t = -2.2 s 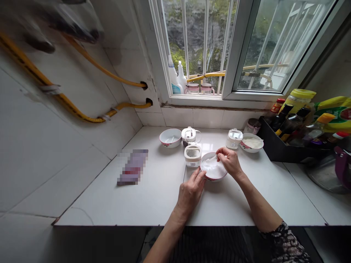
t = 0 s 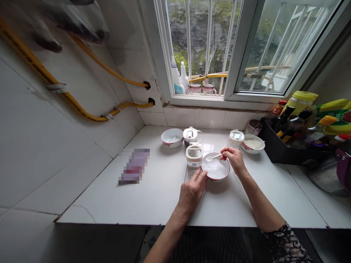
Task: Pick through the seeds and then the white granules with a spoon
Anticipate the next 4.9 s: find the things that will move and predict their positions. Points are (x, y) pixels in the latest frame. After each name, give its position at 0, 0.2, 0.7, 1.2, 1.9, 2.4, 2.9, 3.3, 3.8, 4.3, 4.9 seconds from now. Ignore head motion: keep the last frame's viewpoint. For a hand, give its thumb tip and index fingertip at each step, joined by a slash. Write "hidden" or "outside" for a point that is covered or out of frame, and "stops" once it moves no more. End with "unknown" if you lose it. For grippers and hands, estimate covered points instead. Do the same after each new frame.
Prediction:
small white plastic spoon: (216, 156) (215, 154) (202, 151) (213, 158) (215, 156) (200, 153) (218, 157) (218, 158) (217, 158) (216, 158) (201, 153)
right hand: (223, 152)/(221, 153) (223, 150)/(221, 151) (211, 152)/(207, 154) (221, 155)/(217, 157) (223, 152)/(221, 152) (209, 152)/(205, 155) (224, 154)/(220, 156) (224, 155)/(221, 156) (224, 155)/(220, 157) (223, 154)/(220, 155) (210, 153)/(206, 154)

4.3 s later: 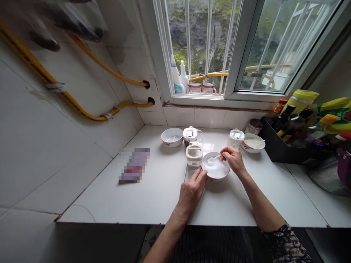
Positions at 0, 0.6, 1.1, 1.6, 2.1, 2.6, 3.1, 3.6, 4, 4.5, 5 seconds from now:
small white plastic spoon: (216, 157) (201, 153) (217, 156) (216, 157) (214, 158) (215, 158) (209, 146) (217, 150) (213, 158) (219, 156) (216, 159)
right hand: (224, 154)/(221, 154) (210, 152)/(206, 153) (223, 153)/(219, 155) (223, 153)/(221, 154) (220, 155)/(217, 156) (220, 155)/(218, 156) (218, 146)/(215, 146) (224, 147)/(221, 146) (218, 153)/(214, 157) (223, 155)/(220, 159) (221, 156)/(220, 159)

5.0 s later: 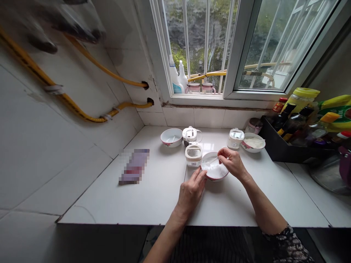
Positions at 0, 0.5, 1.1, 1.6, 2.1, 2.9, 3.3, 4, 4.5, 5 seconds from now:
small white plastic spoon: (215, 159) (217, 157) (212, 148) (209, 149) (214, 160) (216, 155) (201, 153) (214, 159) stops
right hand: (221, 156)/(219, 159) (224, 154)/(223, 154) (221, 147)/(222, 147) (220, 150)/(218, 150) (220, 158)/(218, 159) (224, 152)/(223, 153) (210, 153)/(207, 155) (220, 158)/(218, 159) (223, 156)/(221, 157) (220, 159)/(219, 160)

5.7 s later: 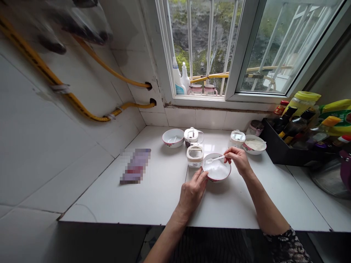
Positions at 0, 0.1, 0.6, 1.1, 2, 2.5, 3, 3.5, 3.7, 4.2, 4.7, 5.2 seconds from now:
small white plastic spoon: (217, 159) (217, 157) (205, 153) (217, 160) (217, 158) (207, 150) (220, 157) (216, 159) (217, 158) (214, 149) (212, 150) (216, 159)
right hand: (226, 155)/(225, 156) (225, 153)/(225, 154) (213, 154)/(211, 155) (223, 159)/(222, 160) (227, 154)/(226, 155) (215, 151)/(213, 152) (227, 153)/(225, 155) (223, 156)/(221, 158) (225, 155)/(223, 155) (223, 149)/(223, 149) (222, 151)/(220, 151) (222, 157)/(220, 159)

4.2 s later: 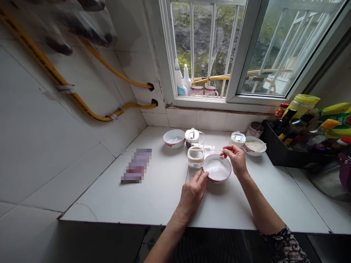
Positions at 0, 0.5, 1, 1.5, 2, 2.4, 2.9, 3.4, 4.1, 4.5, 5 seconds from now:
small white plastic spoon: (214, 150) (213, 150) (216, 160) (215, 160) (218, 160) (217, 160) (217, 160) (217, 158) (215, 150) (218, 160) (219, 159)
right hand: (224, 149)/(223, 150) (222, 152)/(221, 152) (223, 158)/(221, 159) (221, 158)/(219, 159) (225, 158)/(222, 159) (225, 159)/(223, 159) (224, 159)/(222, 160) (226, 154)/(225, 155) (224, 151)/(222, 151) (224, 158)/(223, 161) (227, 156)/(226, 158)

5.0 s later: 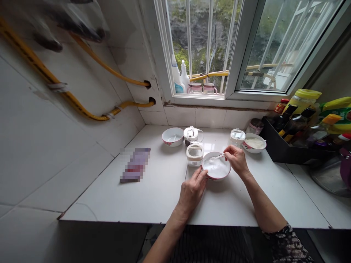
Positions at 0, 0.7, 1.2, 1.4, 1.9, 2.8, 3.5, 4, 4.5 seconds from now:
small white plastic spoon: (218, 157) (214, 148) (209, 149) (217, 156) (214, 160) (217, 155) (216, 151) (215, 158) (216, 157)
right hand: (227, 154)/(225, 155) (224, 148)/(224, 148) (219, 151)/(217, 151) (225, 153)/(224, 154) (221, 158)/(219, 159) (226, 152)/(225, 153) (225, 151)/(222, 151) (222, 157)/(220, 159) (226, 154)/(224, 154)

